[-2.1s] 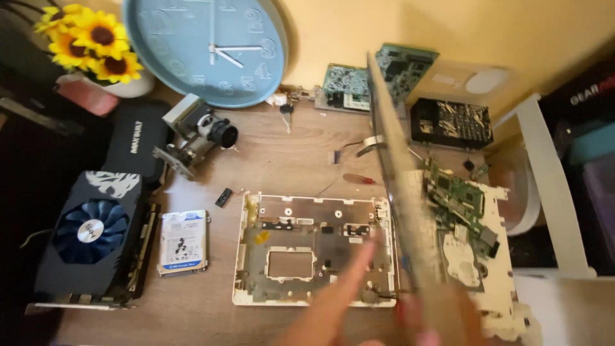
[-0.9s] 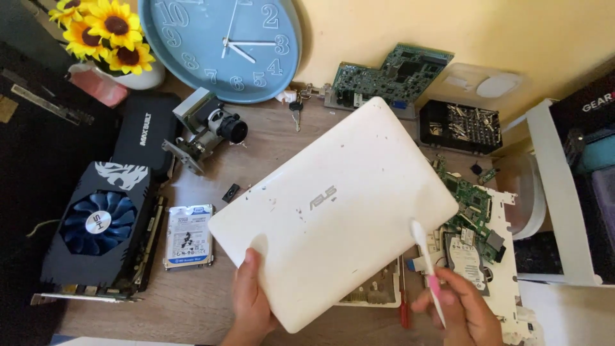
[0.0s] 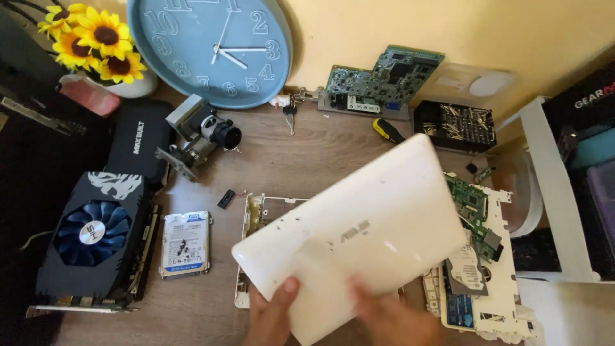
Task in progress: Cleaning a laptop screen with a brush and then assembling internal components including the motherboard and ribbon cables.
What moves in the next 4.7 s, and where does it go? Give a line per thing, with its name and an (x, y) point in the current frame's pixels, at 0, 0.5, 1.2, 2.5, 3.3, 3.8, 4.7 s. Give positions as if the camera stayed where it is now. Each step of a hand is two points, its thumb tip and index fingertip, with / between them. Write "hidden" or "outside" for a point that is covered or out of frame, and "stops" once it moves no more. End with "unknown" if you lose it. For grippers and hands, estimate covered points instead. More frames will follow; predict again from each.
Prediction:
white ASUS laptop lid with black screen: (352, 238) (369, 254) (345, 242) (317, 224) (325, 229) (310, 226) (324, 234)
pink and white toothbrush: (420, 263) (414, 254) (329, 301) hidden hidden (489, 283) (473, 253)
left hand: (291, 281)/(279, 251) (318, 301)/(295, 272) (291, 287)/(276, 254) (248, 266)/(251, 242) (243, 257)/(264, 236) (231, 250)/(261, 234) (251, 260)/(275, 246)
right hand: (354, 300)/(345, 288) (420, 270)/(427, 245) (364, 287)/(367, 313) (430, 271)/(423, 321) (419, 309)/(423, 328) (474, 291)/(480, 284) (441, 256)/(438, 248)

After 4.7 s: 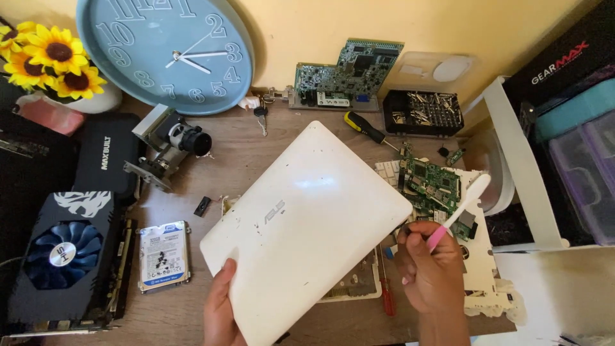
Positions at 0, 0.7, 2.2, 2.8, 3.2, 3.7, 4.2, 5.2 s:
white ASUS laptop lid with black screen: (303, 231) (405, 242) (309, 165) (327, 176) (332, 179) (324, 180) (329, 184) (324, 180)
pink and white toothbrush: (442, 231) (502, 285) (423, 267) (319, 184) (348, 179) (339, 175) (293, 187) (285, 201)
left hand: (230, 263)/(256, 247) outside/(396, 310) (262, 209)/(258, 214) (286, 223)/(279, 232) (290, 225)/(276, 258) (291, 229)/(293, 199) (292, 231)/(291, 198) (291, 229)/(283, 253)
right hand: (413, 237)/(411, 231) (446, 285)/(446, 251) (417, 275)/(404, 261) (332, 224)/(327, 190) (354, 218)/(354, 184) (339, 219)/(345, 181) (307, 226)/(301, 189) (308, 245)/(291, 206)

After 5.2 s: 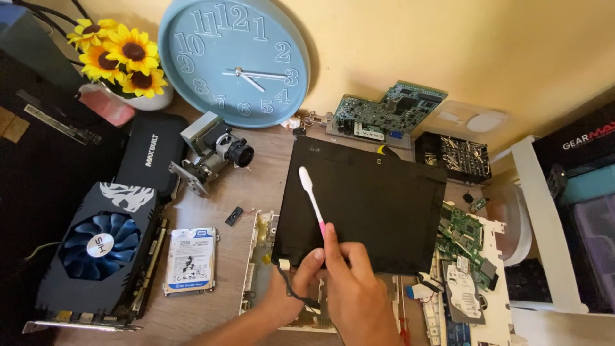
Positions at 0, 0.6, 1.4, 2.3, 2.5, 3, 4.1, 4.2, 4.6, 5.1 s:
white ASUS laptop lid with black screen: (360, 208) (371, 213) (358, 202) (332, 198) (326, 195) (321, 189) (325, 193) (328, 194) (334, 198) (340, 201)
pink and white toothbrush: (321, 222) (343, 262) (431, 265) (431, 242) (429, 232) (335, 280) (405, 267) (333, 311) (333, 291) (314, 288)
left hand: (322, 250)/(310, 273) (331, 266)/(318, 279) (323, 258)/(332, 240) (245, 212)/(269, 212) (241, 214)/(268, 217) (242, 213)/(255, 214) (237, 213)/(267, 204) (241, 213)/(272, 206) (250, 216)/(267, 231) (252, 217)/(282, 206)
right hand: (337, 269)/(327, 228) (366, 292)/(351, 252) (407, 263)/(407, 248) (424, 265)/(433, 232) (423, 265)/(438, 230) (339, 301)/(333, 278) (392, 293)/(390, 290) (354, 294)/(354, 311) (353, 328)/(349, 330) (317, 332)/(326, 276)

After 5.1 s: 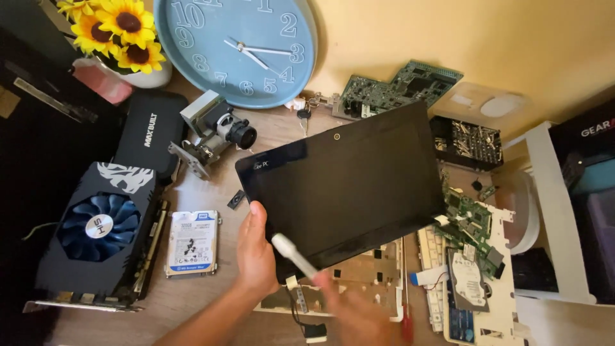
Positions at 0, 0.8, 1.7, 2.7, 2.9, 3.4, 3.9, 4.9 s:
white ASUS laptop lid with black screen: (344, 188) (349, 199) (359, 206) (366, 223) (368, 224) (356, 203) (341, 187) (350, 207)
pink and white toothbrush: (316, 277) (317, 249) (316, 232) (377, 222) (327, 233) (326, 281) (408, 250) (390, 220)
left hand: (253, 204)/(284, 193) (262, 215)/(297, 200) (272, 222)/(289, 233) (287, 230)/(317, 232) (290, 232)/(299, 252) (256, 207)/(283, 209) (241, 201)/(265, 201) (262, 219)/(262, 248)
right hand: (318, 321)/(328, 265) (351, 278)/(333, 259) (344, 269)/(330, 235) (375, 269)/(381, 223) (341, 272)/(339, 233) (342, 326)/(332, 272) (402, 291)/(403, 252) (379, 263)/(387, 220)

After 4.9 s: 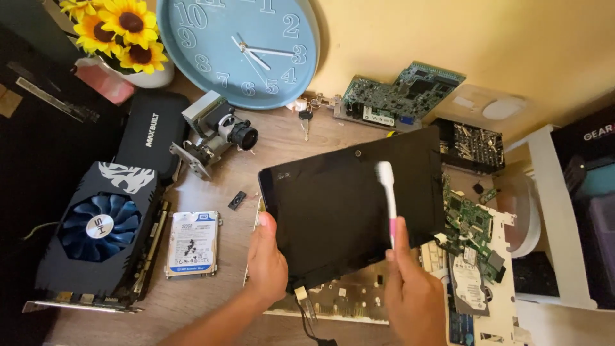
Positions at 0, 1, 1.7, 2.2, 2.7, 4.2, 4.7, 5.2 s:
white ASUS laptop lid with black screen: (354, 207) (308, 157) (336, 143) (365, 156) (364, 164) (353, 168) stops
pink and white toothbrush: (393, 220) (454, 249) (408, 271) stops
left hand: (265, 218)/(265, 247) (200, 182)/(230, 151) (217, 142)/(236, 145) (260, 137)/(278, 121) (262, 152)/(279, 135) (266, 155)/(284, 145) (265, 155)/(279, 149) (274, 156)/(285, 146)
right hand: (382, 263)/(391, 220) (466, 281)/(466, 254) (459, 202)/(464, 161) (426, 197)/(426, 186) (416, 197)/(421, 211) (414, 205)/(415, 198) (408, 208)/(415, 200) (408, 232)/(409, 215)

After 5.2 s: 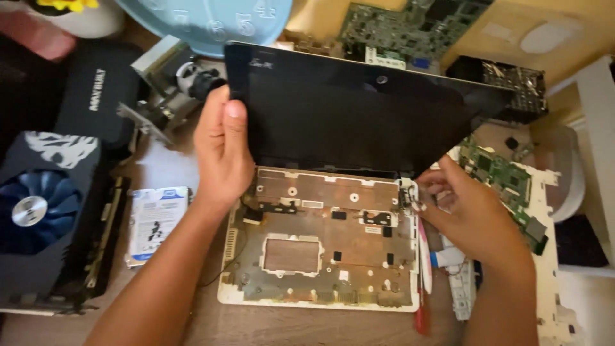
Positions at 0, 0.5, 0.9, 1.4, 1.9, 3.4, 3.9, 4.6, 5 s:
white ASUS laptop lid with black screen: (351, 117) (349, 118) (348, 115) (362, 119) (366, 124) (366, 145) (394, 135) (410, 139) (383, 135)
left hand: (233, 105)/(255, 94) (235, 106)/(251, 97) (233, 105)/(249, 103) (228, 110)/(251, 112) (239, 168)/(254, 143) (238, 166)/(247, 142) (246, 173)/(253, 141) (288, 224)/(252, 115) (286, 234)/(259, 162)
right hand: (424, 204)/(425, 183) (424, 207)/(427, 187) (415, 213)/(422, 184) (409, 212)/(431, 188) (412, 213)/(434, 190) (428, 202)/(440, 197) (479, 171)/(474, 158) (494, 173)/(492, 135) (486, 167)/(485, 133)

